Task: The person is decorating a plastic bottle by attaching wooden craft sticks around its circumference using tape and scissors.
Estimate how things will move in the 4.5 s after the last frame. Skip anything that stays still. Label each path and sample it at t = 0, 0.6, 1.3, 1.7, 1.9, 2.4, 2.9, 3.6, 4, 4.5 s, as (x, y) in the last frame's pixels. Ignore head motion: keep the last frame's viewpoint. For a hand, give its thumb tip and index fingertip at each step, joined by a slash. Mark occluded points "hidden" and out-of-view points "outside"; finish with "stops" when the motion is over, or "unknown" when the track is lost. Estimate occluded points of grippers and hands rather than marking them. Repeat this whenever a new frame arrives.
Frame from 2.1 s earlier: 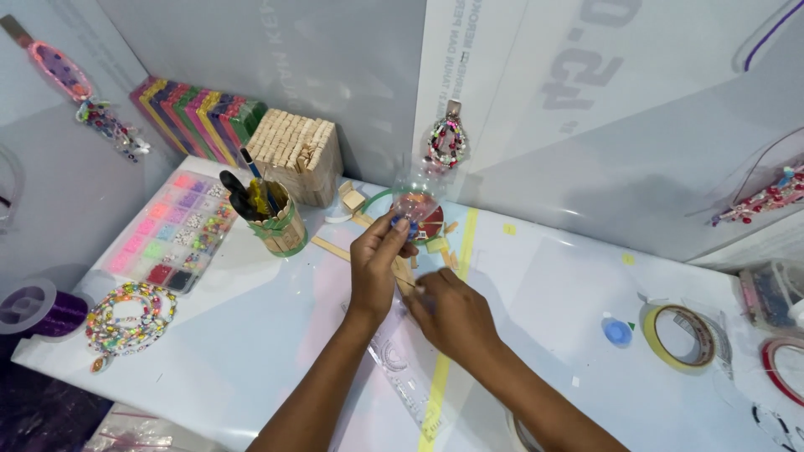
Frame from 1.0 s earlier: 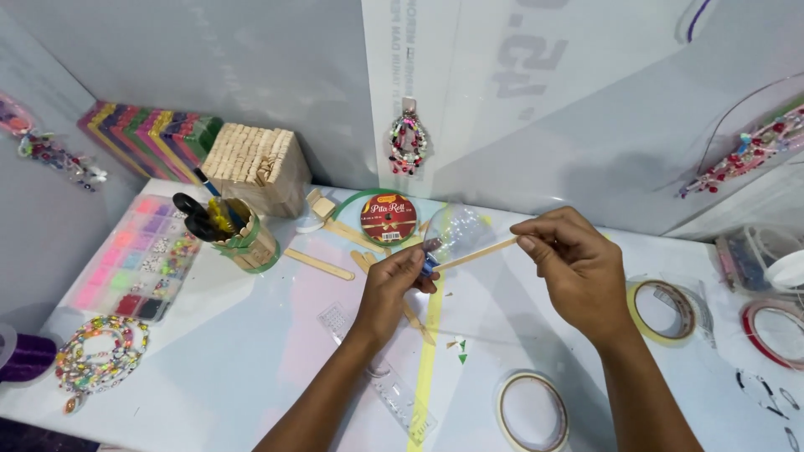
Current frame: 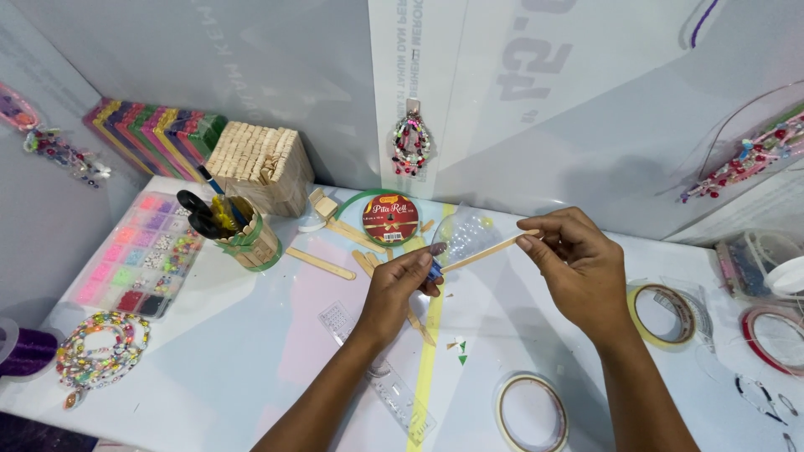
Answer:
clear plastic bottle with blue neck ring: (464, 240) (465, 242) (471, 247) (472, 248) (472, 246) (474, 246) (468, 249) (384, 197) (401, 205) (397, 206)
wooden craft stick: (489, 251) (494, 249) (494, 248) (497, 253) (497, 252) (499, 255) (484, 239) (375, 174) (408, 187) (396, 183)
wooden craft stick: hidden hidden hidden hidden hidden hidden hidden (392, 292) (407, 284) (430, 298)
left hand: (427, 255)/(441, 247) (447, 271)/(448, 258) (447, 271)/(454, 284) (449, 275)/(449, 290) (451, 272)/(451, 287) (452, 273)/(456, 270) (444, 269)/(467, 285) (362, 222)/(394, 226) (388, 232)/(414, 237) (381, 227)/(409, 231)
right hand: (522, 238)/(522, 222) (521, 240)/(524, 220) (517, 245)/(520, 221) (520, 246)/(519, 228) (522, 242)/(520, 223) (514, 258)/(514, 234) (488, 270)/(490, 249) (400, 312)/(408, 297) (409, 295)/(411, 290) (430, 295)/(426, 289)

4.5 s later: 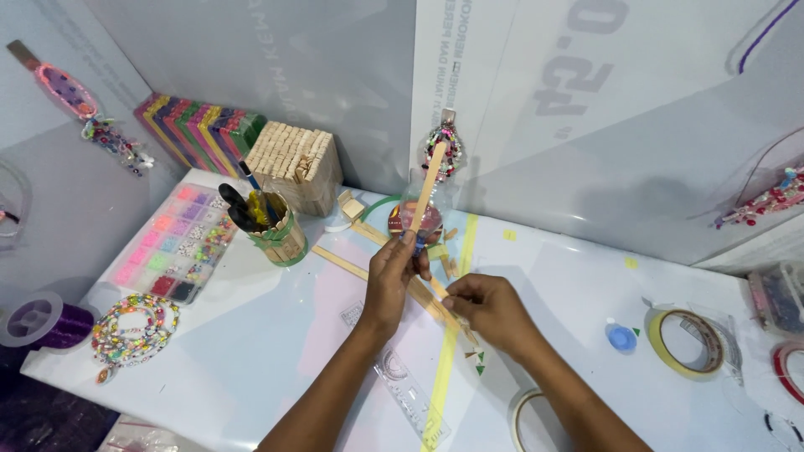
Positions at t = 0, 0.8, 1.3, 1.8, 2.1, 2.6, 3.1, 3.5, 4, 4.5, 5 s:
clear plastic bottle with blue neck ring: (426, 212) (452, 229) (460, 230) (461, 232) (460, 232) (467, 236) (468, 238) stops
wooden craft stick: (427, 190) (469, 216) (478, 220) (479, 223) (480, 223) (486, 228) (488, 230) stops
wooden craft stick: (451, 305) (502, 228) (498, 229) (492, 225) (494, 225) (501, 232) (501, 234) stops
left hand: (410, 232)/(436, 237) (446, 256)/(461, 275) (450, 257)/(460, 277) (452, 259)/(462, 275) (452, 258)/(459, 277) (456, 263)/(461, 283) (456, 263)/(465, 282) (457, 263)/(465, 283) (458, 264)/(466, 286) stops
right hand: (451, 302)/(447, 296) (473, 259)/(477, 257) (467, 260)/(475, 258) (463, 261)/(471, 257) (464, 261)/(470, 262) (471, 262)/(505, 231) (490, 243)/(494, 249) (492, 243)/(494, 250) (485, 245)/(493, 243) (502, 236)/(505, 239) (502, 237)/(503, 242)

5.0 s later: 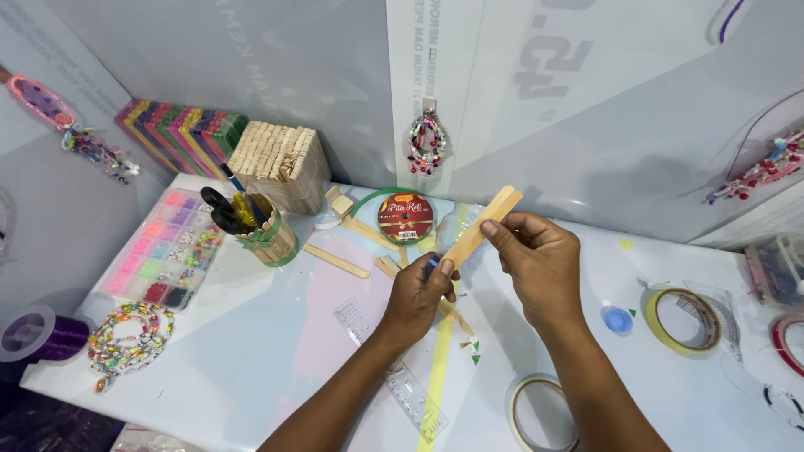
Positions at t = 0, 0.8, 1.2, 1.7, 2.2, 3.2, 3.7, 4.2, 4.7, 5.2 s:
clear plastic bottle with blue neck ring: (457, 231) (460, 234) (460, 234) (459, 235) (412, 240) (455, 241) stops
wooden craft stick: (477, 222) (479, 223) (477, 223) (479, 223) (519, 259) (478, 235) stops
wooden craft stick: (487, 229) (488, 230) (486, 230) (489, 230) (531, 262) (487, 240) stops
left hand: (449, 258)/(458, 279) (439, 263)/(459, 276) (440, 263)/(456, 277) (436, 261)/(454, 274) (400, 271)/(387, 258) (448, 283)/(442, 274) (454, 273)/(447, 269) (452, 270)/(446, 269) (455, 268)/(447, 265) (456, 268)/(447, 263)
right hand: (487, 225)/(489, 230) (488, 223)/(489, 231) (484, 224)/(486, 230) (488, 223)/(489, 229) (526, 256)/(533, 265) (486, 234)/(489, 243) (483, 232)/(487, 245) (482, 230)/(486, 243) stops

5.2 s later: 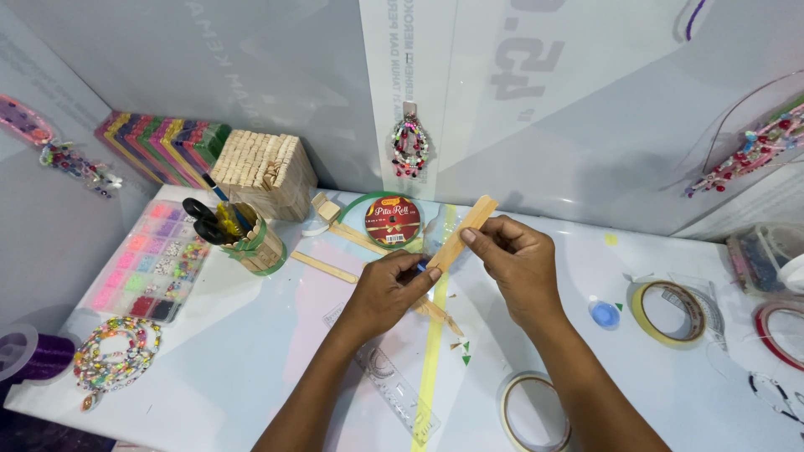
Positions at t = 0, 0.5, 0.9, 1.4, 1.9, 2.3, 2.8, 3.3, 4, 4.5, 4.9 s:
clear plastic bottle with blue neck ring: (438, 239) (434, 241) (450, 243) (451, 242) (456, 270) (454, 272) (455, 270) (437, 256) (454, 239) (531, 264) (561, 274)
wooden craft stick: (459, 232) (456, 233) (464, 240) (464, 241) (473, 282) (472, 283) (473, 283) (498, 285) (524, 290) (612, 248) (581, 271)
wooden craft stick: (467, 237) (466, 238) (472, 245) (472, 246) (478, 288) (476, 291) (477, 291) (501, 294) (524, 295) (613, 250) (582, 272)
left hand: (440, 270)/(432, 265) (436, 272)/(430, 271) (441, 278)/(434, 274) (438, 278)/(432, 278) (437, 303)/(430, 302) (437, 304)/(428, 299) (437, 306)/(429, 296) (425, 293)/(418, 280) (447, 271)/(435, 256) (527, 285)/(516, 273) (504, 291)/(510, 263)
right hand: (465, 232)/(468, 239) (495, 222)/(493, 214) (468, 241)/(471, 245) (481, 224)/(488, 217) (488, 272)/(475, 268) (482, 276)/(471, 276) (483, 277)/(475, 276) (513, 282)/(501, 281) (534, 297)/(529, 293) (609, 256)/(608, 251) (574, 278)/(580, 272)

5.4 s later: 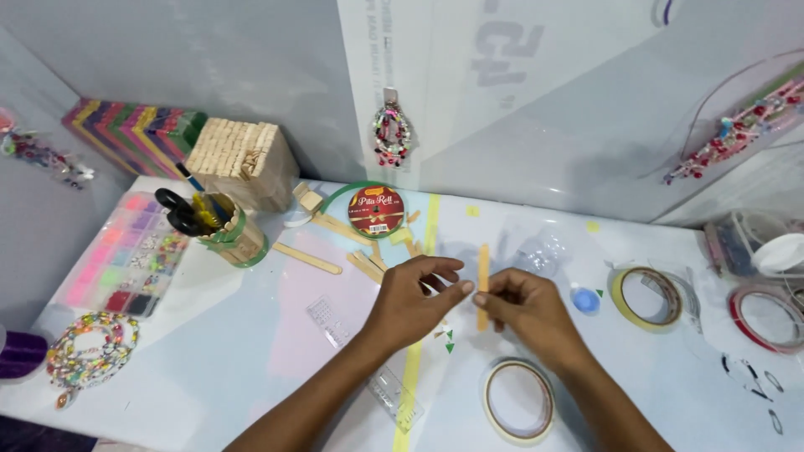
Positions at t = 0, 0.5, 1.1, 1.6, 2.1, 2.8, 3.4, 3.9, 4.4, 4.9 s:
wooden craft stick: (482, 288) (460, 293) (461, 297) (459, 300) (458, 303) (458, 300) (456, 302) (450, 299) (373, 241) (359, 237)
wooden craft stick: (484, 289) (462, 294) (461, 300) (466, 302) (467, 305) (467, 302) (465, 304) (458, 300) (381, 239) (368, 234)
clear plastic ruler: (363, 362) (363, 362) (363, 362) (363, 362) (363, 362) (363, 362) (363, 362) (363, 362) (368, 368) (445, 351)
left hand: (467, 290)/(461, 270) (466, 278)/(468, 281) (468, 281)/(465, 275) (469, 285)/(468, 277) (468, 288)/(468, 282) (467, 286)/(465, 280) (469, 288)/(467, 284) (461, 280)/(459, 275) (375, 222)/(369, 234) (361, 215)/(358, 227)
right hand: (477, 299)/(481, 295) (458, 306)/(456, 315) (464, 306)/(459, 295) (475, 303)/(469, 302) (475, 307)/(470, 306) (472, 306)/(465, 301) (470, 308)/(464, 304) (466, 306)/(460, 300) (384, 414)/(394, 377) (477, 363)/(474, 362)

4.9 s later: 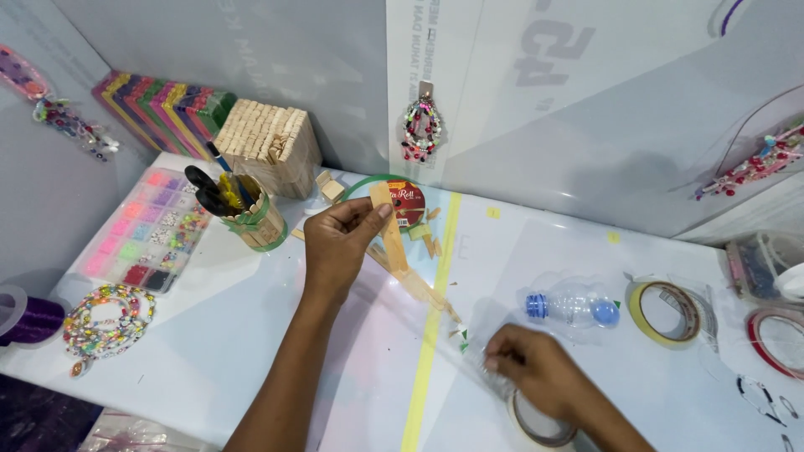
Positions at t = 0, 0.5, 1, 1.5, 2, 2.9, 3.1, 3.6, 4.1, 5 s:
wooden craft stick: (384, 229) (407, 251) (456, 312) (491, 286) (497, 284) (492, 257) (470, 235) (454, 300) (457, 317) (494, 334)
wooden craft stick: (393, 226) (416, 251) (461, 320) (492, 295) (499, 297) hidden hidden hidden hidden (479, 382)
clear plastic ruler: (459, 349) (500, 298) (525, 285) (540, 268) (547, 283) stops
white tape roll: (544, 409) (544, 409) (544, 409) (544, 409) (544, 409) (544, 409) (546, 405) (657, 425) (686, 428) (686, 428)
left hand: (388, 207)/(384, 218) (416, 232)/(402, 244) (478, 311)/(477, 301) (503, 297)/(509, 282) (487, 287)/(497, 282) (490, 263)/(493, 257) (468, 245)/(467, 238) (450, 309)/(452, 302) (450, 326)/(453, 320) (485, 337)/(489, 337)
right hand: (490, 363)/(487, 362) (494, 342)/(515, 312) (543, 318)/(545, 309) (571, 306)/(557, 296) (558, 314)/(553, 297) (430, 399)/(445, 340) (390, 396)/(435, 322) (518, 392)/(578, 348) (494, 429)/(538, 365) (535, 378)/(534, 366)

